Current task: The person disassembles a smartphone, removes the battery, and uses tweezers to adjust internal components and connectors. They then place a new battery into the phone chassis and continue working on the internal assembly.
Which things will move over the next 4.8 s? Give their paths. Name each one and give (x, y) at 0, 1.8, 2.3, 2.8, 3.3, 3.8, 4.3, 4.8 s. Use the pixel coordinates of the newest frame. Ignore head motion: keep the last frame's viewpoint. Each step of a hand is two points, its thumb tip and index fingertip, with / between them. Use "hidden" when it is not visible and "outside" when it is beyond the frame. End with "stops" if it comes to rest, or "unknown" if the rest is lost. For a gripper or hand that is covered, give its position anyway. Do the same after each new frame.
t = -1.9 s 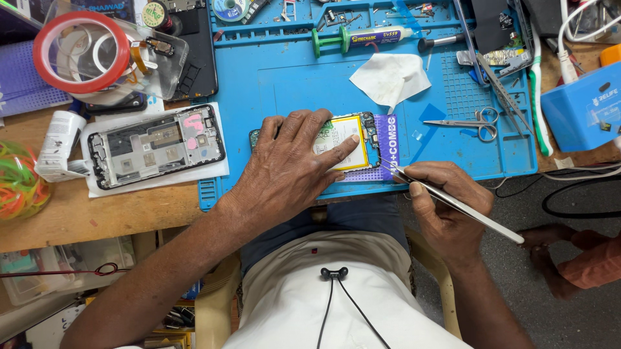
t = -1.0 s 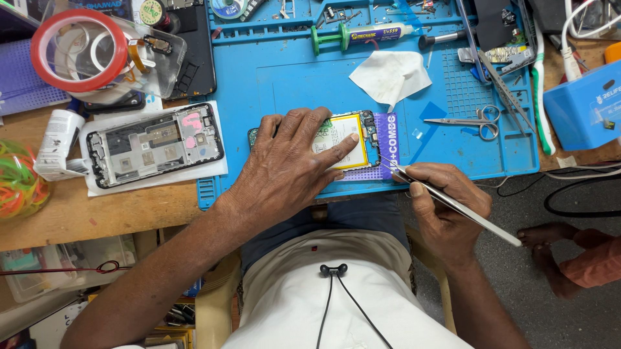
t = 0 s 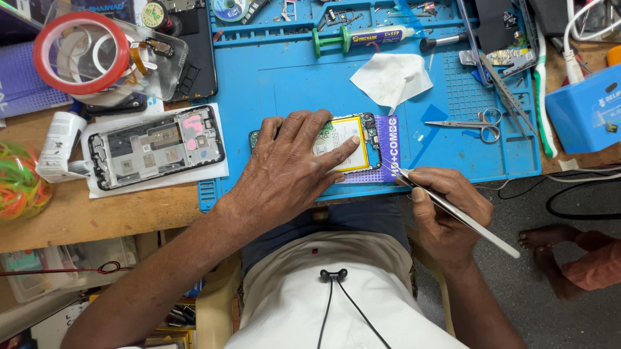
long metal tweezers: (454, 211) (455, 209) (455, 210) (451, 211) (449, 213) (439, 220) stops

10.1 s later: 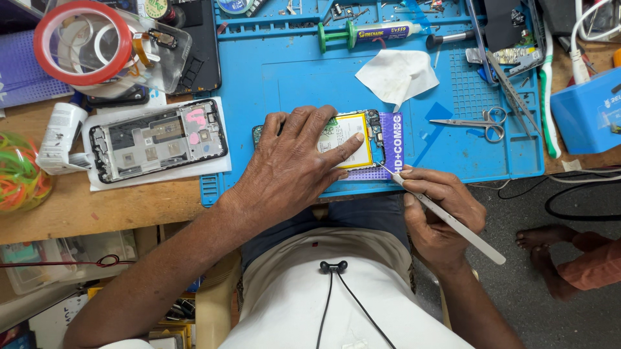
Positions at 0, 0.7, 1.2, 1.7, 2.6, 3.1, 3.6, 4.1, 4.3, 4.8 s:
long metal tweezers: (444, 215) (447, 213) (450, 212) (452, 210) (448, 211) (441, 210) (430, 216) (422, 219) (423, 220) (428, 221)
left hand: (341, 177)/(358, 140) (342, 177)/(358, 139) (340, 176)/(357, 139) (342, 176)/(357, 139) (340, 176)/(357, 139) (338, 177)/(356, 137) (364, 169)/(384, 139) (363, 165)/(379, 156) stops
right hand: (408, 193)/(407, 182) (410, 191)/(411, 184) (411, 187)/(413, 180) (411, 186)/(413, 181) (411, 188)/(416, 180) (405, 186)/(412, 178) (396, 190)/(400, 185) (388, 199)/(385, 198) (389, 200)/(387, 197) (393, 198)/(391, 196)

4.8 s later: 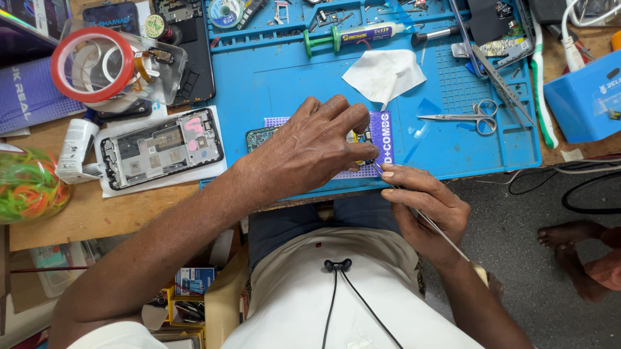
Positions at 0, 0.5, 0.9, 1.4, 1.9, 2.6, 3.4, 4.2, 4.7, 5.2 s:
long metal tweezers: (425, 218) (459, 189) (456, 186) (458, 167) (459, 162) (457, 164) (455, 165) (460, 166) (459, 165) (453, 97)
left hand: (355, 164)/(375, 154) (353, 168)/(373, 155) (354, 167)/(374, 153) (361, 154)/(371, 155) (355, 150)/(371, 155) (357, 150)/(375, 154) (354, 151)/(374, 156) (351, 147)/(380, 151) (331, 134)/(340, 135) (254, 106)/(260, 99)
right hand: (390, 196)/(387, 194) (421, 179)/(433, 172) (417, 178)/(430, 170) (418, 164)/(432, 155) (421, 162)/(434, 151) (414, 164)/(430, 155) (413, 164)/(429, 154) (420, 161)/(435, 154) (416, 158)/(433, 150) (454, 148)/(456, 124)

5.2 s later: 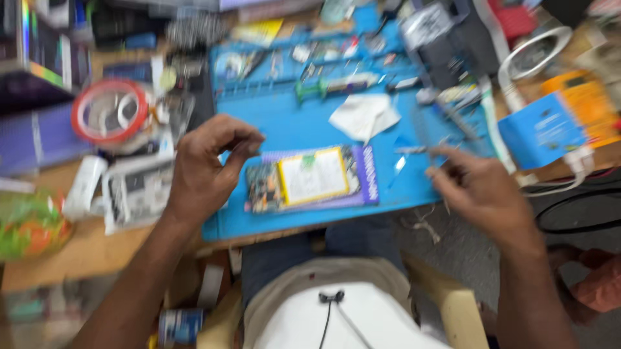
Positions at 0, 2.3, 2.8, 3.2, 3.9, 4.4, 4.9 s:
long metal tweezers: (425, 134) (416, 120) stops
small black speaker module: (172, 102) (172, 102) (182, 93) (191, 85) (349, 133) (378, 161) (359, 174)
left hand: (252, 144)/(258, 138) (149, 150)/(141, 128) (198, 100)/(188, 92) (193, 66)/(203, 62) (343, 137)/(337, 122) (340, 189)/(341, 149) (331, 201)/(334, 163)
right hand: (431, 177)/(430, 157) (439, 118)/(438, 110) (440, 127)/(440, 122) (429, 126)/(432, 119) (356, 140)/(357, 116) (380, 159)/(374, 135) (366, 164)/(355, 156)

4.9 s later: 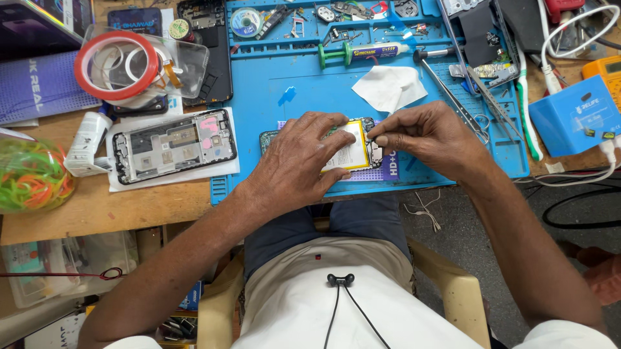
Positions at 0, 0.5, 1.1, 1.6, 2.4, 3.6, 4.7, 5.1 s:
opened smartphone with yellow-edged battery: (320, 148) (320, 148) (320, 149) (319, 149) (318, 149) (317, 148) (334, 153) (333, 153)
left hand: (345, 178)/(351, 138) (345, 177)/(352, 139) (346, 177)/(357, 141) (346, 179)/(366, 142) (339, 179)/(355, 128) (340, 179)/(346, 126) (310, 181)/(320, 133) (300, 195)/(299, 143)
right hand: (383, 142)/(371, 134) (380, 146)/(371, 138) (375, 151)/(371, 135) (373, 176)/(371, 156) (365, 185)/(370, 150) (358, 195)/(367, 151) (346, 188)/(344, 139) (354, 182)/(345, 147)

